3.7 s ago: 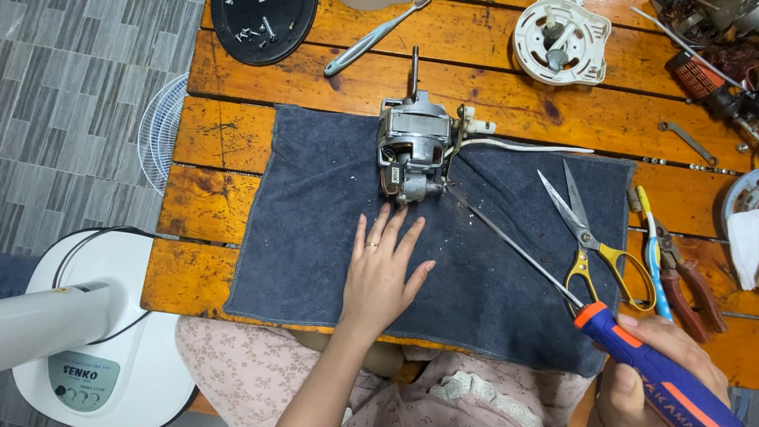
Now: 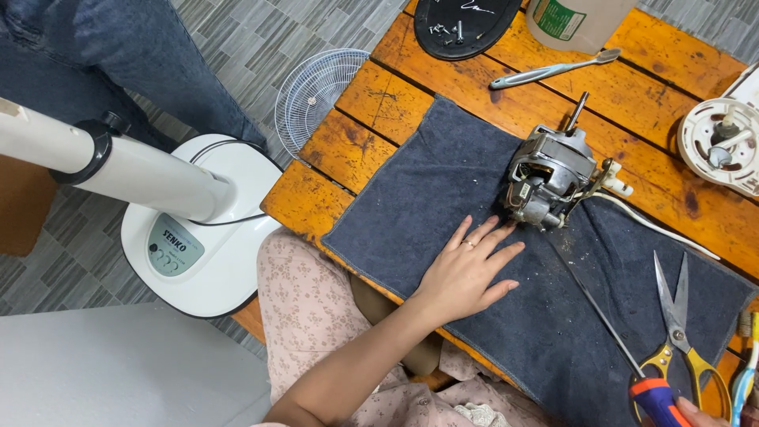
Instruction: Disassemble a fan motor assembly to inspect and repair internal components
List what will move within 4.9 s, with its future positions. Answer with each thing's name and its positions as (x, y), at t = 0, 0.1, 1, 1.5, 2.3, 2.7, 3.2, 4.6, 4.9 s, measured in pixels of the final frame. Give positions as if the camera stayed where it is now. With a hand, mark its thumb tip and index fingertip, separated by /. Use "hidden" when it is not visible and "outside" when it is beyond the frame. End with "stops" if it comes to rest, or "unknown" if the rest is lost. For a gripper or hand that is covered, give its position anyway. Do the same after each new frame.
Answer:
blue and orange screwdriver: hidden hidden hidden (660, 380) (678, 377) (667, 369) (653, 385) (648, 399) (639, 384)

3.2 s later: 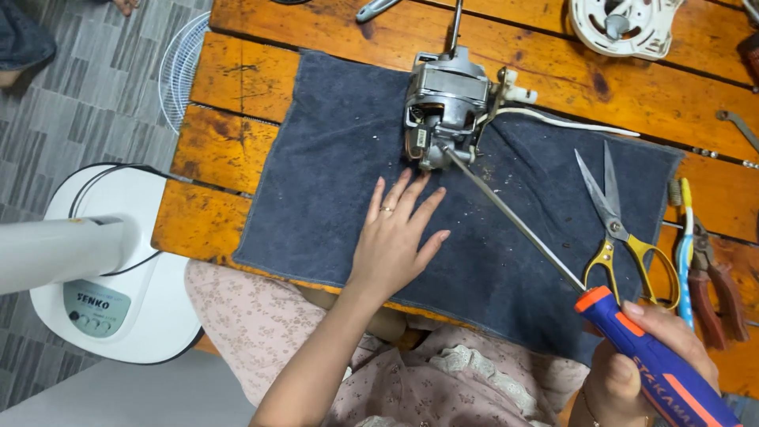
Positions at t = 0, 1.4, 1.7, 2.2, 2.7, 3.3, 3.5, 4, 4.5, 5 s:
blue and orange screwdriver: (592, 298) (591, 310) (580, 300) (568, 306) (601, 320) (587, 312) (589, 313) (586, 311) stops
right hand: (618, 359)/(637, 313) (616, 367)/(640, 326) (610, 361)/(626, 310) (594, 363)/(612, 316) (634, 378)/(652, 339) (614, 363)/(635, 326) (617, 362)/(640, 325) (617, 362)/(635, 325) (614, 362)/(631, 325) (612, 361)/(629, 326)

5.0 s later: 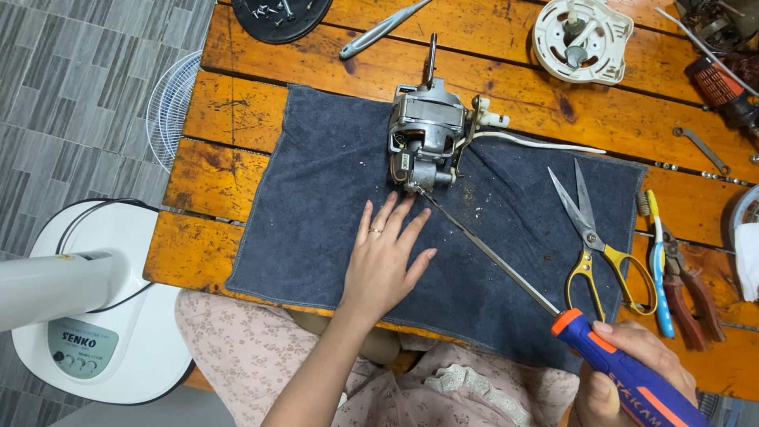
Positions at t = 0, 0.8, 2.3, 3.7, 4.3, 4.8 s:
blue and orange screwdriver: (565, 320) (596, 320) (441, 352) (457, 351) stops
right hand: (594, 364)/(607, 331) (621, 373)/(644, 339) (430, 382)/(443, 388) (446, 375)/(474, 389) (447, 377)/(472, 388) (446, 381)/(468, 388)

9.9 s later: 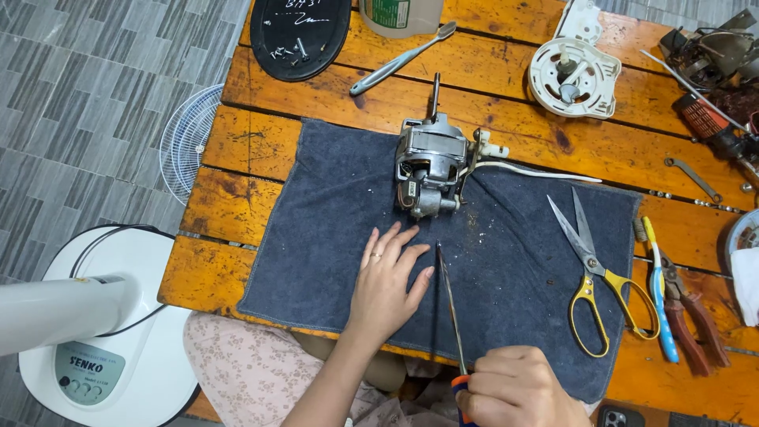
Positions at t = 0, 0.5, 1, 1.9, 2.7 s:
right hand: (453, 392)/(484, 409) (450, 396)/(477, 407) (451, 400)/(473, 408) (448, 402)/(469, 407) (448, 406)/(466, 407)

